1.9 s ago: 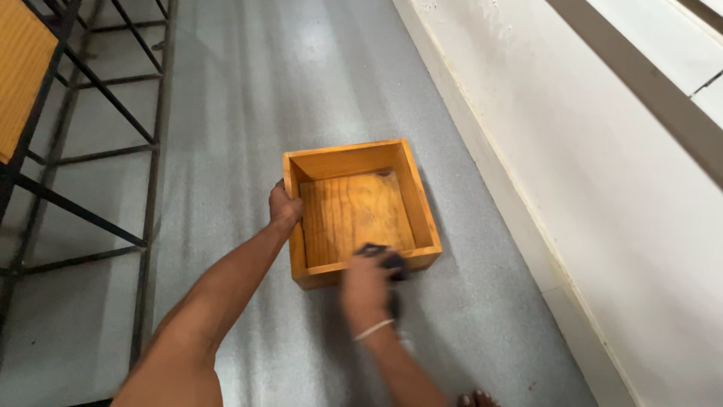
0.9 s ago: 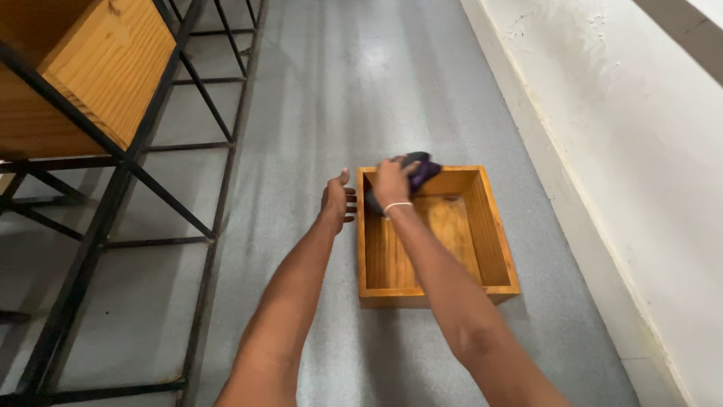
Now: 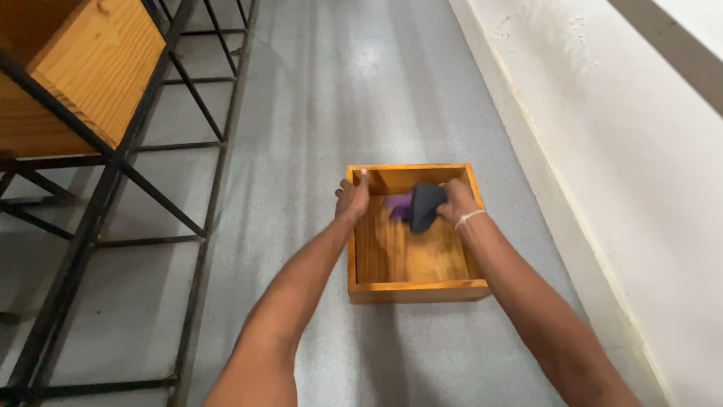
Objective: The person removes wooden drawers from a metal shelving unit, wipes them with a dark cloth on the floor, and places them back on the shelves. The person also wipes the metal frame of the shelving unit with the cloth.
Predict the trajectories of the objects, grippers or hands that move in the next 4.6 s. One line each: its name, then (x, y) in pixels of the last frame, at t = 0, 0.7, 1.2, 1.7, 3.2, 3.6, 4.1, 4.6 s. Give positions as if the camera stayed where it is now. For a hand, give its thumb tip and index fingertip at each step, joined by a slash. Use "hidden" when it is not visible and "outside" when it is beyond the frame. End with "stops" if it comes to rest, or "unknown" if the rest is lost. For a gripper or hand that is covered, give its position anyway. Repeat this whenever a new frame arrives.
square wooden drawer: (415, 232) (441, 255) (428, 251) (428, 255) (428, 251) (430, 253) (430, 252) (432, 259)
dark cloth with purple patch: (418, 207) (381, 225) (389, 306) (457, 199) (460, 253) (452, 262) (447, 240) (432, 246)
left hand: (364, 171)/(343, 182) (355, 190)/(363, 214) (370, 208)/(353, 204) (367, 214)/(353, 209) (361, 215)/(352, 207) (366, 230)/(351, 205) (368, 231)/(352, 206) (371, 235)/(354, 210)
right hand: (441, 182)/(434, 179) (376, 220)/(372, 218) (414, 308)/(406, 310) (456, 230)/(464, 228) (417, 264)/(433, 236) (419, 261)/(432, 233) (421, 243)/(454, 221) (400, 235)/(420, 221)

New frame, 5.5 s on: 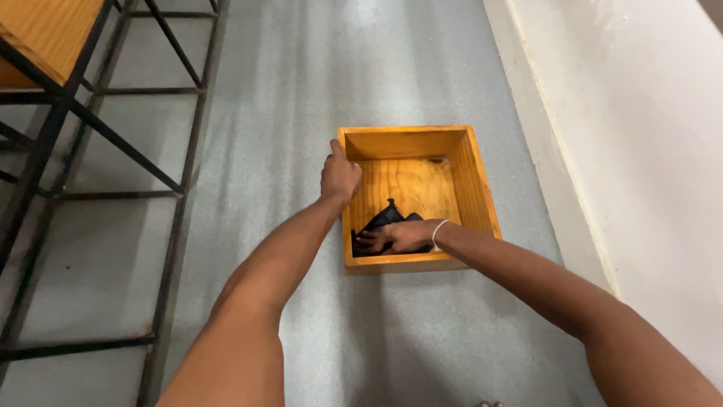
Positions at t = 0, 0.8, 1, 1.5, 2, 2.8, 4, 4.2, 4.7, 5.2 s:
square wooden drawer: (416, 198) (416, 197) (419, 195) (413, 195) (413, 193) (439, 255) outside outside hidden hidden
dark cloth with purple patch: (386, 230) (436, 193) (436, 182) (439, 222) (390, 223) (494, 225) (503, 179) (485, 173) hidden hidden
left hand: (354, 166)/(338, 146) (353, 166)/(340, 145) (354, 165)/(340, 144) (354, 161)/(335, 141) (354, 162)/(336, 146) (433, 206)/(410, 206) outside outside unknown
right hand: (381, 261)/(366, 257) (437, 191)/(439, 191) (433, 177)/(436, 182) (428, 223)/(438, 214) (373, 219)/(380, 219) (534, 222)/(492, 198) (484, 141)/(460, 139) (475, 132)/(440, 135) unknown

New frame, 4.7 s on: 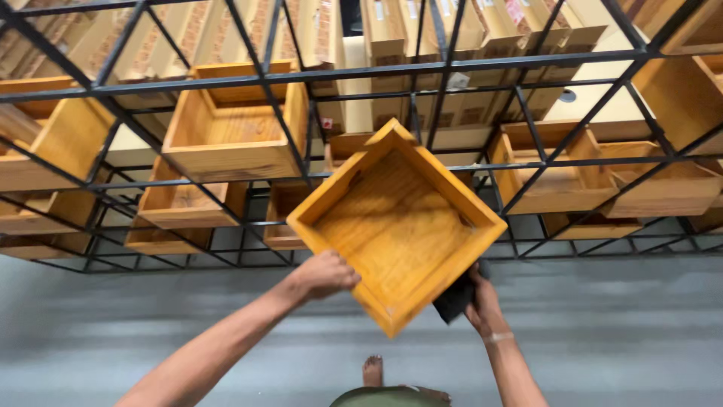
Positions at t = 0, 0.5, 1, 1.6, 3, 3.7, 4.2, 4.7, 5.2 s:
square wooden drawer: (395, 224) (319, 191) (298, 183) (283, 200) (273, 189) (276, 190) (277, 195) (282, 196) (287, 195)
dark cloth with purple patch: (456, 294) (378, 243) (355, 242) (404, 227) (421, 108) (420, 106) (377, 102) (344, 119) (351, 167)
left hand: (346, 283)/(344, 282) (276, 238)/(274, 239) (311, 207)/(309, 185) (340, 229)/(335, 227) (341, 221)/(333, 219) (339, 213)/(334, 215) (337, 214)/(335, 217) (340, 215)/(335, 217) (341, 220)/(338, 222)
right hand: (474, 263)/(461, 256) (377, 222)/(373, 216) (353, 218)/(349, 214) (398, 228)/(395, 222) (424, 98)/(426, 95) (426, 89)/(431, 90) (371, 113)/(376, 108) (334, 128)/(334, 122) (357, 169)/(354, 171)

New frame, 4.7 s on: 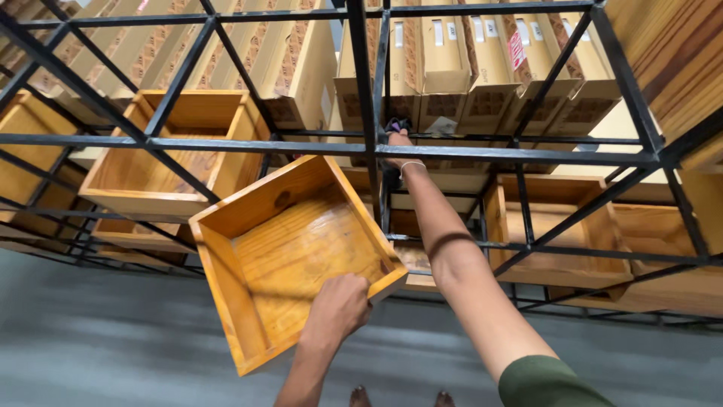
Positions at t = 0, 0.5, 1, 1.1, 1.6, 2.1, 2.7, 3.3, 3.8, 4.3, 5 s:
square wooden drawer: (296, 261) (302, 257) (322, 258) (322, 258) (313, 264) (310, 264) (314, 274) (311, 269) (311, 269) (320, 279) (317, 268)
dark cloth with purple patch: (394, 138) (390, 214) (405, 175) (402, 184) (523, 259) (552, 222) (594, 70) (573, 81) (540, 116) (428, 47) (407, 118)
left hand: (361, 300)/(356, 300) (362, 300)/(359, 301) (374, 313)/(367, 312) (375, 311)/(368, 310) (374, 321)/(367, 316) (379, 315)/(368, 310) (382, 333)/(368, 329) (380, 333)/(371, 326) (379, 330)/(369, 326) (383, 336)/(374, 335) (377, 322)/(372, 324)
right hand: (380, 148)/(381, 139) (396, 218)/(393, 218) (399, 182)/(398, 162) (397, 199)/(401, 178) (520, 253)/(548, 248) (547, 236)/(548, 228) (581, 81)/(594, 72) (565, 108)/(567, 98) (533, 127)/(539, 123) (410, 67)/(417, 54) (405, 129)/(407, 122)

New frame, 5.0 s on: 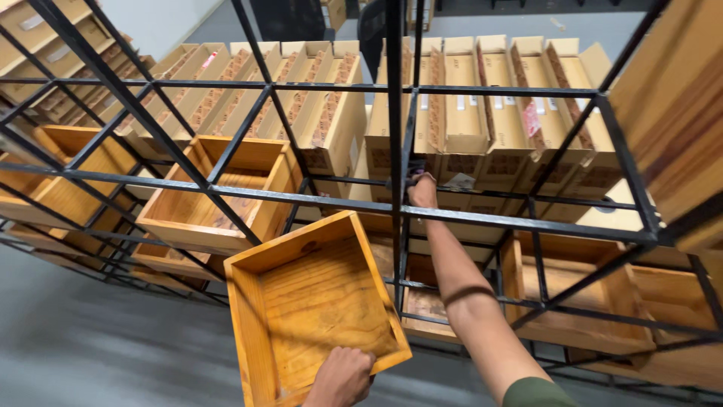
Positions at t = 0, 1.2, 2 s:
square wooden drawer: (314, 313) (302, 323) (292, 344)
dark cloth with purple patch: (411, 175) (536, 250) (520, 289)
right hand: (409, 185)/(412, 178) (486, 254)/(506, 221) (376, 405)/(363, 387)

